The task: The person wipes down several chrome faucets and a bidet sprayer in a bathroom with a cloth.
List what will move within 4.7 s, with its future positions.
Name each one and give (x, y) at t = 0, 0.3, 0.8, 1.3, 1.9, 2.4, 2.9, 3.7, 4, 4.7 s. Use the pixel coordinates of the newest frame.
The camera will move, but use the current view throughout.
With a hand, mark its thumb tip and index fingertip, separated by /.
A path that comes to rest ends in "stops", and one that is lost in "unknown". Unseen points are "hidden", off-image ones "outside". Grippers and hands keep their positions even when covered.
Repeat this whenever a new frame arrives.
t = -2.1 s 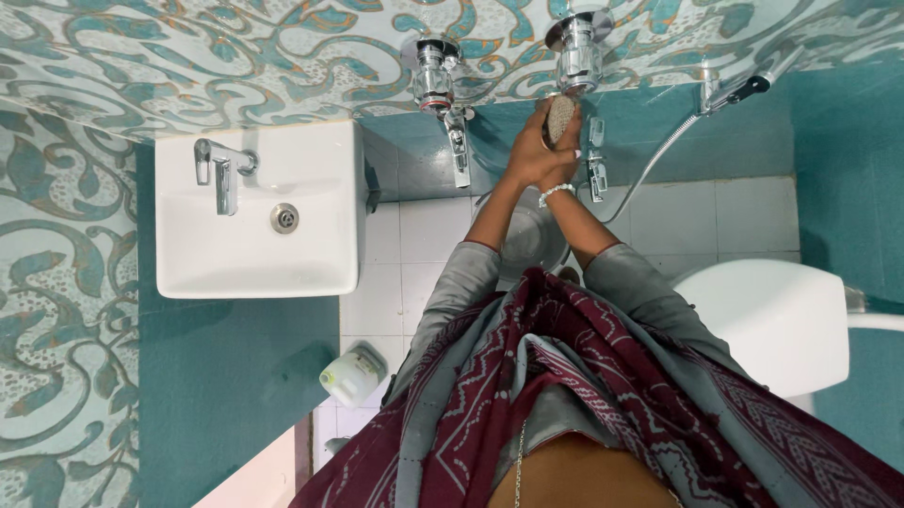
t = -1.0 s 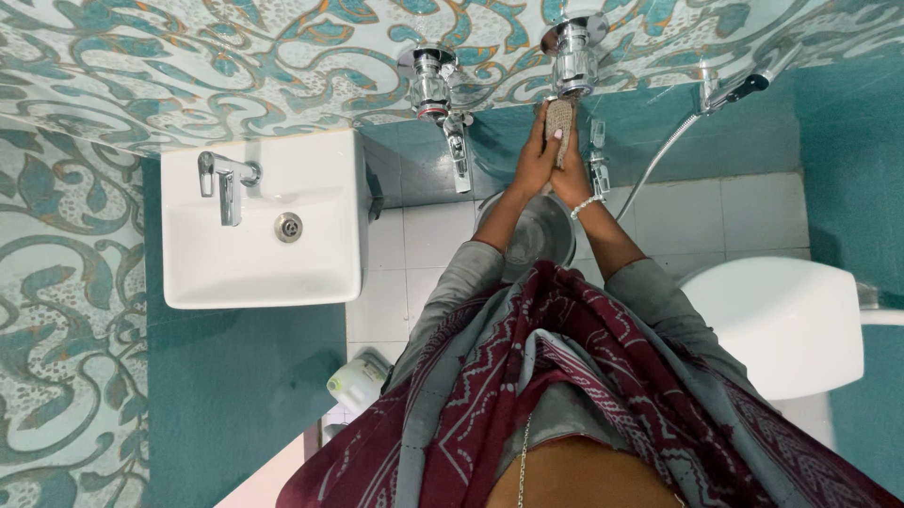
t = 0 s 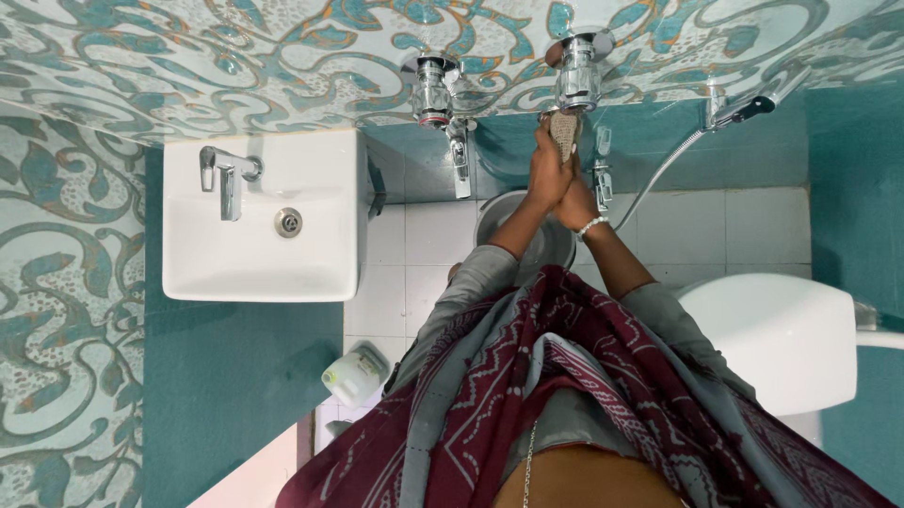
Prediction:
beige knitted cloth: (564, 133) (565, 129) (569, 128) (570, 160) (565, 139) (566, 151) (567, 160) (571, 149) (572, 134) (586, 134)
left hand: (572, 145)/(544, 114) (577, 147)/(539, 117) (585, 150)/(551, 125) (595, 210)/(573, 167) (590, 181)/(554, 138) (579, 202)/(556, 159) (577, 222)/(552, 170) (590, 203)/(579, 151) (563, 152)/(570, 132) (573, 126)/(581, 112)
right hand: (539, 192)/(551, 148) (542, 187)/(553, 151) (552, 194)/(551, 160) (550, 204)/(559, 164) (554, 182)/(564, 138) (570, 196)/(574, 179) (572, 210)/(573, 177) (565, 198)/(573, 157) (546, 179)/(561, 135) (564, 166)/(589, 117)

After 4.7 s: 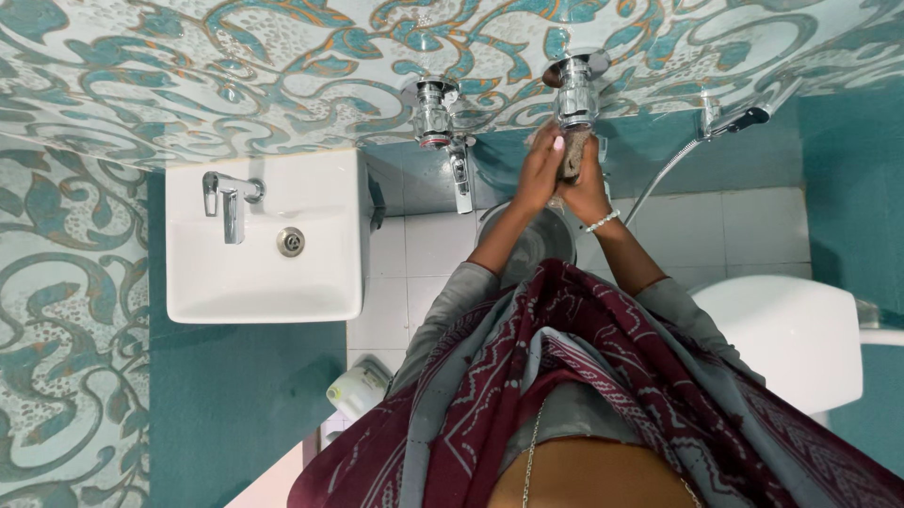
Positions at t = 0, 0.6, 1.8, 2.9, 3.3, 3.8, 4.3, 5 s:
beige knitted cloth: (572, 150) (555, 143) (551, 157) (572, 176) (553, 191) (541, 209) (560, 215) (546, 210)
left hand: (558, 143)/(566, 129) (555, 158)/(538, 126) (571, 150)/(542, 139) (564, 199)/(557, 161) (544, 183)/(555, 194) (522, 220)/(532, 209) (508, 185)/(494, 205) (523, 215)/(509, 193)
right hand: (553, 181)/(574, 133) (544, 170)/(541, 152) (563, 171)/(565, 171) (565, 202)/(563, 193) (559, 211)/(558, 208) (553, 243)/(551, 207) (584, 204)/(596, 199) (583, 233)/(568, 197)

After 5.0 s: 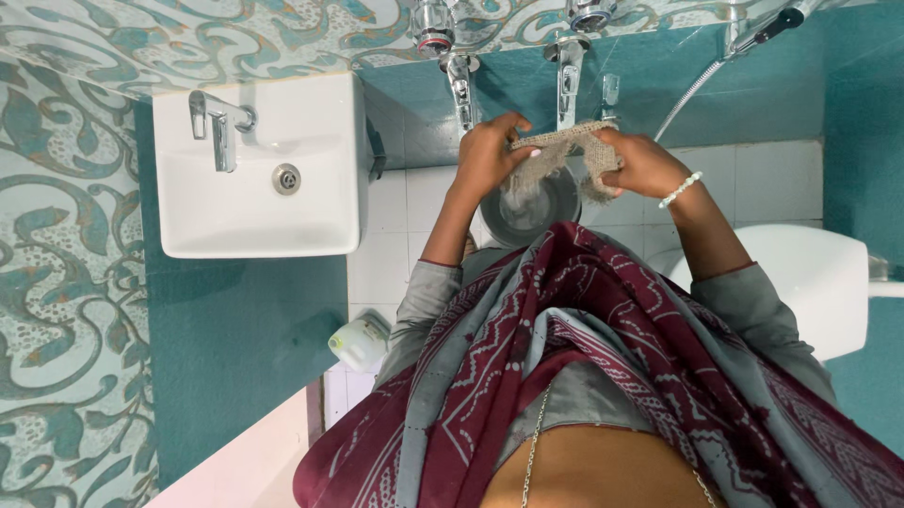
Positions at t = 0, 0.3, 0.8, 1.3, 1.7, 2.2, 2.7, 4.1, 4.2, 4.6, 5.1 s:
beige knitted cloth: (562, 150) (577, 132) (589, 134) (566, 155) (587, 79) (582, 56) (580, 71) (570, 84) (568, 84) (600, 66) (586, 106)
left hand: (538, 154)/(524, 128) (559, 158)/(562, 146) (563, 179)/(573, 161) (541, 157)/(543, 151) (541, 62)/(523, 34) (565, 84)/(565, 42) (569, 125)/(559, 86) (594, 141)/(574, 85) (593, 141)/(572, 86) (584, 135)/(569, 78) (599, 131)/(567, 83)
right hand: (601, 176)/(586, 136) (569, 159)/(577, 112) (588, 140)/(589, 114) (589, 147)/(583, 128) (644, 59)/(662, 15) (576, 73)/(599, 28) (576, 108)/(600, 67) (577, 99)/(594, 38) (578, 97)/(585, 38) (575, 90)/(604, 48) (598, 106)/(587, 72)

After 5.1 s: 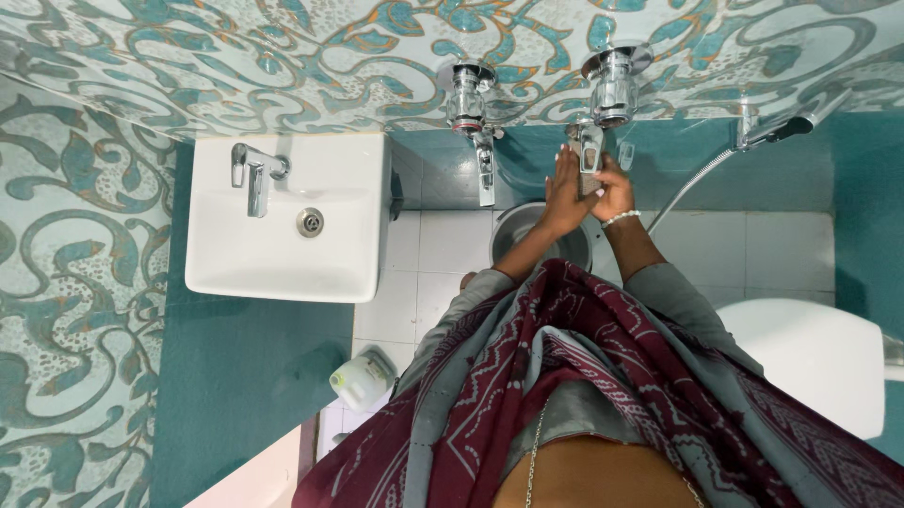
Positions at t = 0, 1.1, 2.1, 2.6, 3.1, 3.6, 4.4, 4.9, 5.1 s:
beige knitted cloth: (588, 172) (568, 181) (589, 264) (675, 373) (684, 380) (693, 386) (806, 90) (643, 121) (634, 120)
left hand: (599, 195)/(570, 151) (581, 190)/(574, 185) (513, 286)/(505, 271) (523, 270)/(522, 258) (532, 279)/(533, 273) (500, 296)/(495, 289) (665, 140)/(650, 83) (654, 120)/(647, 104) (651, 123)/(645, 111)
right hand: (598, 173)/(589, 143) (565, 164)/(576, 141) (577, 275)/(597, 257) (651, 367)/(664, 379) (659, 416)/(663, 424) (698, 389)/(694, 390) (813, 96)/(834, 89) (649, 106)/(648, 90) (644, 91)/(650, 88)

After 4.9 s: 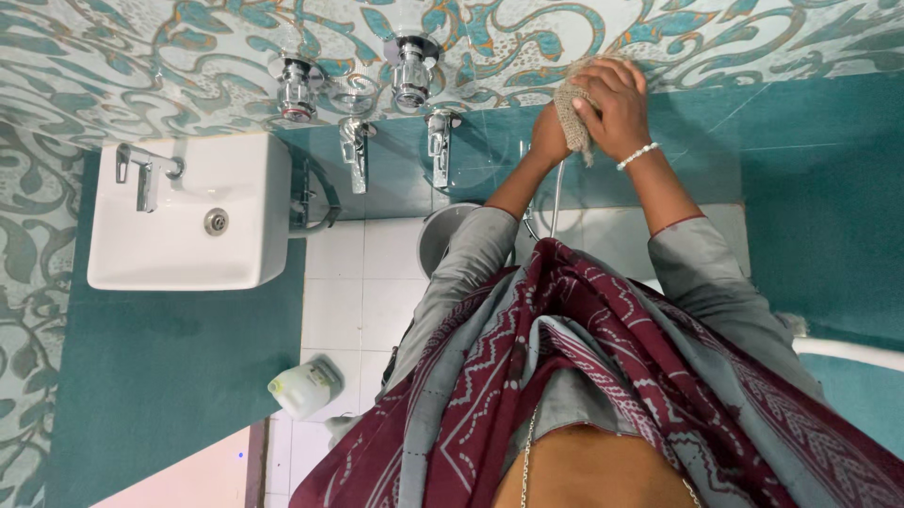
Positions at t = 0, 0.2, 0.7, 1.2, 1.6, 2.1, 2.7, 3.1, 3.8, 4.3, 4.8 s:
beige knitted cloth: (573, 116) (567, 117) (570, 111) (579, 140) (543, 122) (565, 151) (562, 168) (565, 172) (576, 153) (560, 183) (624, 149)
chrome and black bidet sprayer with hose: hidden hidden hidden (578, 181) (564, 186) (541, 194) (513, 170) (517, 185) (549, 162) (518, 173) (489, 205)
left hand: (588, 119)/(581, 103) (585, 121)/(579, 110) (593, 116)/(585, 100) (576, 138)/(587, 142) (505, 134)/(539, 137) (539, 141)/(532, 175) (525, 133)/(532, 154) (554, 148)/(538, 127) (610, 162)/(552, 87) (554, 154)/(540, 101) (508, 157)/(522, 88)
right hand: (578, 102)/(576, 87) (573, 88)/(579, 86) (576, 77)/(581, 80) (575, 91)/(590, 103) (575, 97)/(569, 78) (565, 95)/(570, 117) (537, 132)/(540, 143) (531, 161)/(549, 136) (578, 151)/(588, 119) (567, 173)/(562, 132) (691, 150)/(687, 78)

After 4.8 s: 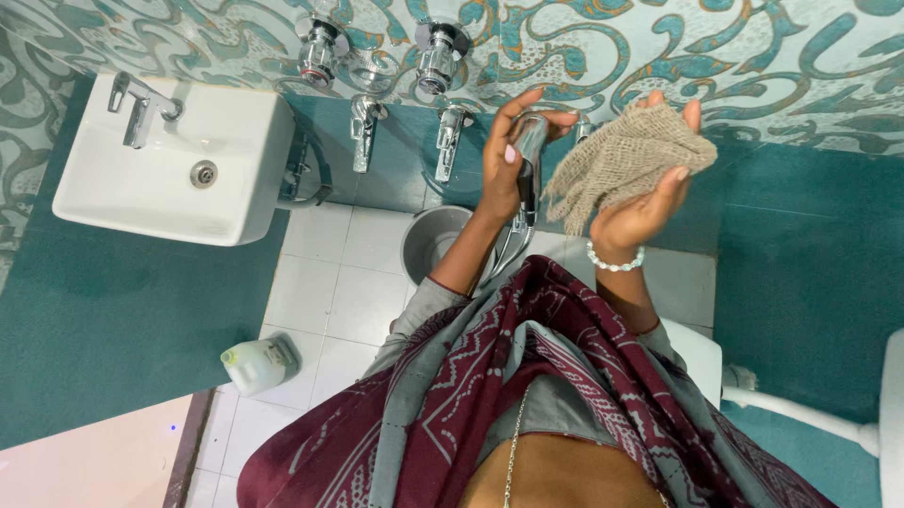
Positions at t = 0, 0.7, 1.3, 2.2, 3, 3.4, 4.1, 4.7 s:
beige knitted cloth: (626, 162) (552, 186) (606, 176) (520, 229) (530, 204) (505, 211) (517, 233) (500, 266)
chrome and black bidet sprayer with hose: (527, 167) (519, 125) (535, 135) (503, 146) (520, 142) (444, 140) (366, 188) (370, 243)
left hand: (519, 149)/(540, 88) (475, 101)/(516, 49) (575, 152)/(552, 93) (515, 136)/(519, 84) (546, 147)/(518, 86) (460, 123)/(409, 87) (359, 191)/(242, 127) (356, 247)/(252, 194)
right hand: (688, 171)/(692, 107) (556, 190)/(557, 159) (602, 168)/(612, 154) (521, 202)/(503, 195) (545, 180)/(520, 142) (494, 216)/(497, 196) (512, 238)/(519, 226) (494, 276)/(494, 255)

